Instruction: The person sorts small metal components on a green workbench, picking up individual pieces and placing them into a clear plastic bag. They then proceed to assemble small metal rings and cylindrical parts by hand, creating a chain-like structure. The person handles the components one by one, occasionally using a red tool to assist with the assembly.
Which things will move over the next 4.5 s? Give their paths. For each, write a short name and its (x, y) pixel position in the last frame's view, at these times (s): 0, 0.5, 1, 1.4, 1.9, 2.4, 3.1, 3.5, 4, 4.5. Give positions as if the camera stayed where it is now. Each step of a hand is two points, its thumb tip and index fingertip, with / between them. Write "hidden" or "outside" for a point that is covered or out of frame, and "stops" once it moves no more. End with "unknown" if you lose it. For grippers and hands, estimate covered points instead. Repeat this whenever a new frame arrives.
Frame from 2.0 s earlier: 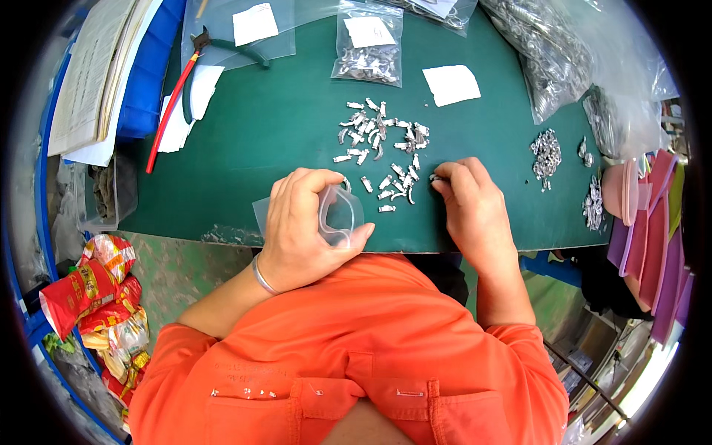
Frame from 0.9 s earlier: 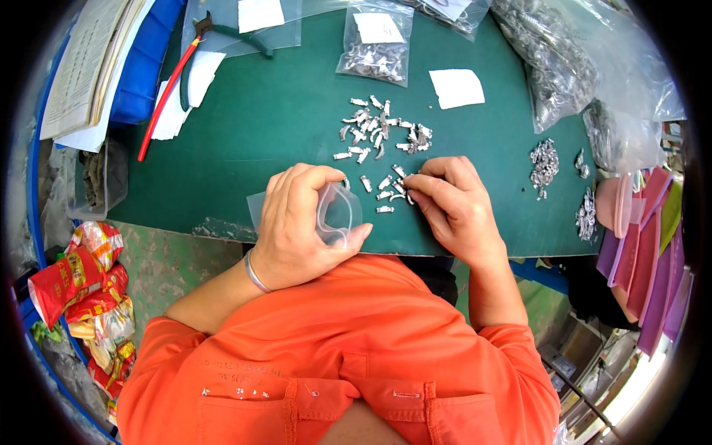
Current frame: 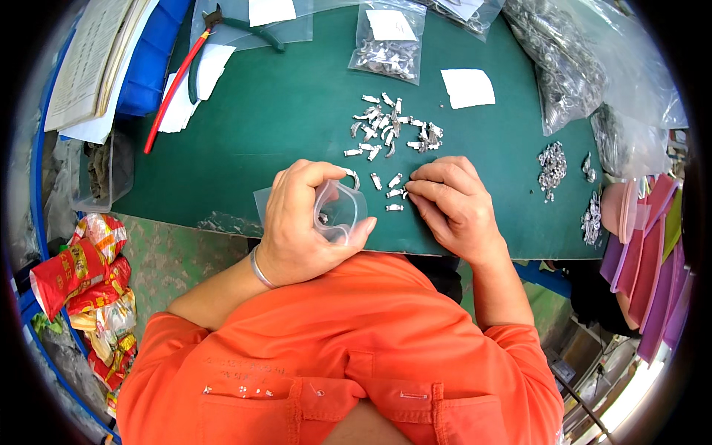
small clear zip bag: (333, 211) (306, 219) (307, 219) (306, 219) (305, 219) (302, 219) (302, 220) (303, 220) (305, 218) hidden
bunch of curved metal clips: (392, 139) (390, 137) (392, 134) (395, 151) (395, 150) (395, 151) (396, 152) (396, 152) (397, 154) (396, 159)
left hand: (357, 220)/(341, 171) (349, 218)/(298, 173) (347, 217)/(299, 174) (346, 219)/(299, 175) (344, 218)/(301, 174) (343, 221)/(297, 175) (338, 222)/(297, 174) (338, 222)/(297, 176) (344, 220)/(299, 175) unknown
right hand: (412, 200)/(413, 185) (387, 202)/(386, 183) (381, 217)/(373, 201) (429, 151)/(431, 139) (446, 171)/(447, 164) (444, 150)/(448, 140) (442, 160)/(441, 147) (438, 153)/(435, 137) (423, 144)/(425, 131) (411, 136)/(407, 123)

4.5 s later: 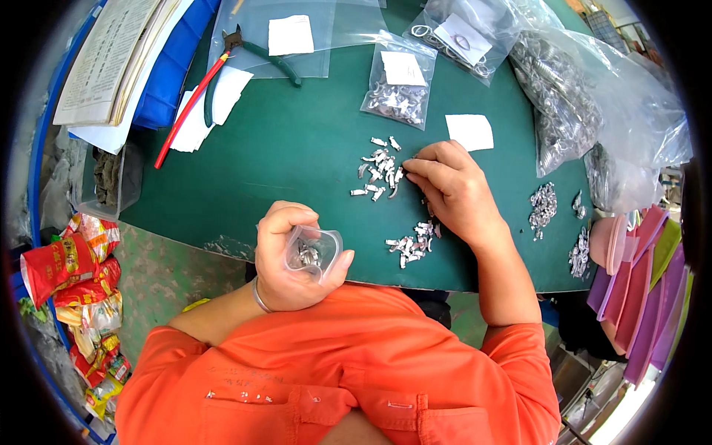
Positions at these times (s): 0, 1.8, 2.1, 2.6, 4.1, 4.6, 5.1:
bunch of curved metal clips: (397, 198) (394, 208) (395, 211) (398, 214) (408, 226) (410, 232) (418, 219)
right hand: (413, 177)/(410, 165) (397, 191)/(395, 172) (390, 204)/(389, 193) (387, 190)/(384, 181) (396, 176)/(391, 163) (396, 192)/(382, 178) (414, 162)/(414, 154)

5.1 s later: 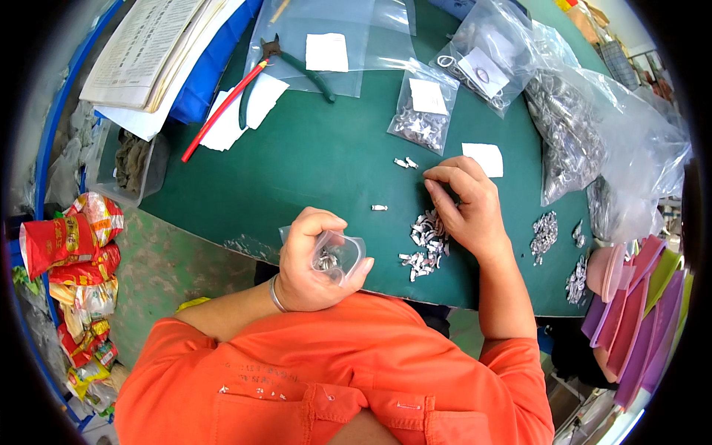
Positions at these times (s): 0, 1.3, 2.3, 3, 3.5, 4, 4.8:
small clear zip bag: (335, 256) (354, 205) (447, 194) (449, 194) (454, 191) (222, 127) (341, 118)
red pencil: (220, 109) (545, 203) (523, 196) (524, 198) (534, 202) (324, 136) (266, 104)
bunch of curved metal clips: (426, 243) (426, 243) (426, 243) (426, 243) (426, 243) (426, 243) (394, 214)
left hand: (362, 260)/(340, 220) (368, 213)/(371, 174) (428, 195)/(467, 173) (430, 194)/(468, 173) (436, 187)/(469, 163) (253, 90)/(219, 54) (383, 114)/(361, 66)
right hand: (430, 185)/(431, 177) (513, 159)/(514, 158) (480, 161)/(484, 169) (485, 161)/(491, 169) (497, 159)/(497, 155) (363, 101)/(354, 79) (374, 244)/(371, 199)

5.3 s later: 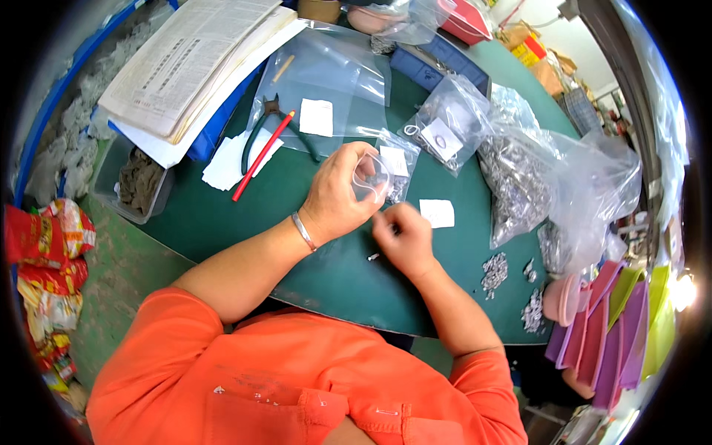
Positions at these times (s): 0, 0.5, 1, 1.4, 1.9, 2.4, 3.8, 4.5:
small clear zip bag: (369, 180) (385, 180) (385, 178) (378, 178) (385, 180) (377, 179) (378, 178) (357, 186)
bunch of curved metal clips: (394, 230) (428, 161) (385, 191) hidden hidden hidden hidden hidden
left hand: (378, 185)/(374, 151) (388, 191)/(385, 149) (391, 188)/(381, 155) (388, 186)/(379, 153) (386, 185)/(376, 155) (383, 183)/(374, 157) (385, 188)/(373, 160) (362, 203)/(371, 160)
right hand: (376, 214)/(390, 223) (457, 113)/(444, 138) (446, 116)/(423, 135) (383, 173)/(382, 162) (398, 171)/(401, 165) (369, 256)/(383, 242) (410, 202)/(412, 194) (433, 215)/(441, 205)

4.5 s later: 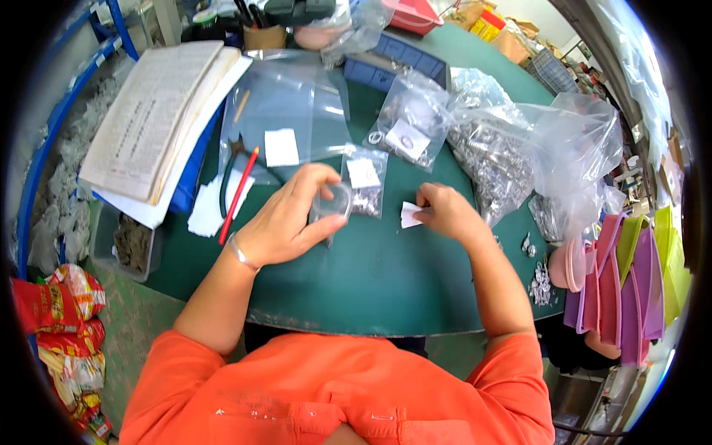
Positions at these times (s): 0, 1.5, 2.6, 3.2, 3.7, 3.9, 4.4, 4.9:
small clear zip bag: (330, 207) (343, 210) (355, 204) (359, 198) (348, 201) (349, 200) (355, 223) (355, 240)
white paper label: (413, 215) (361, 176) hidden (398, 161) (380, 152) (369, 151) hidden hidden
bunch of curved metal clips: hidden (341, 222) (350, 220) (351, 218) (340, 218) (340, 218) (349, 234) (352, 231)
left hand: (339, 222)/(339, 180) (348, 170)/(345, 160) (347, 178)/(345, 168) (348, 172)/(350, 134) (338, 171)/(342, 149) (343, 182)/(343, 170) (357, 222)/(362, 211) (355, 241)/(359, 228)
right hand: (418, 215)/(424, 204) (381, 173)/(388, 152) (366, 181)/(365, 168) (396, 166)/(395, 156) (397, 157)/(395, 149) (390, 158)/(390, 151) (374, 213)/(360, 211) (356, 240)/(358, 239)

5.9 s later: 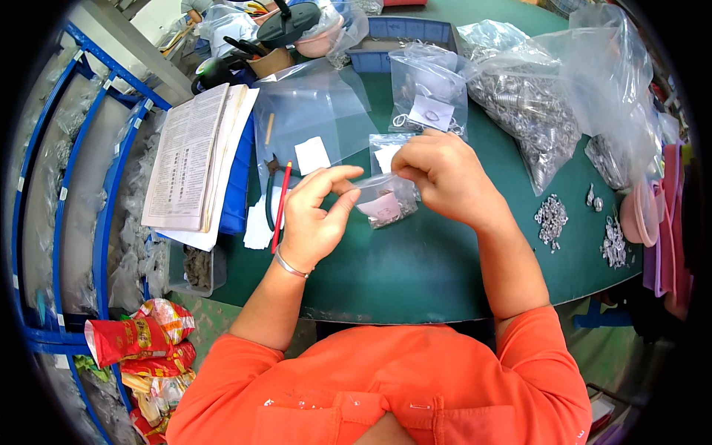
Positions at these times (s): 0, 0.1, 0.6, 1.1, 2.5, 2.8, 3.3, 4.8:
small clear zip bag: (385, 200) (389, 209) (383, 216) (384, 180) (372, 136) stops
white paper label: (380, 208) (385, 214) (377, 226) (376, 185) (361, 126) (361, 126) (361, 126) hidden
bunch of curved metal clips: (389, 214) (393, 220) (384, 231) (384, 207) (375, 147) stops
pile of small metal rings: (551, 220) (551, 220) (551, 220) (551, 220) (523, 206) (466, 199) (378, 229) (382, 212)
left hand: (356, 192)/(355, 178) (364, 196)/(363, 186) (370, 194)/(367, 195) (381, 147)/(378, 150) (322, 183)/(315, 169) (315, 199)/(311, 189) (352, 231)/(350, 217) (400, 267)/(398, 258)
right hand: (402, 175)/(401, 170) (397, 184)/(395, 184) (402, 200)/(403, 193) (418, 144)/(421, 143) (513, 206)/(520, 190) (458, 202)/(462, 187) (393, 224)/(388, 209) (429, 266)/(428, 261)

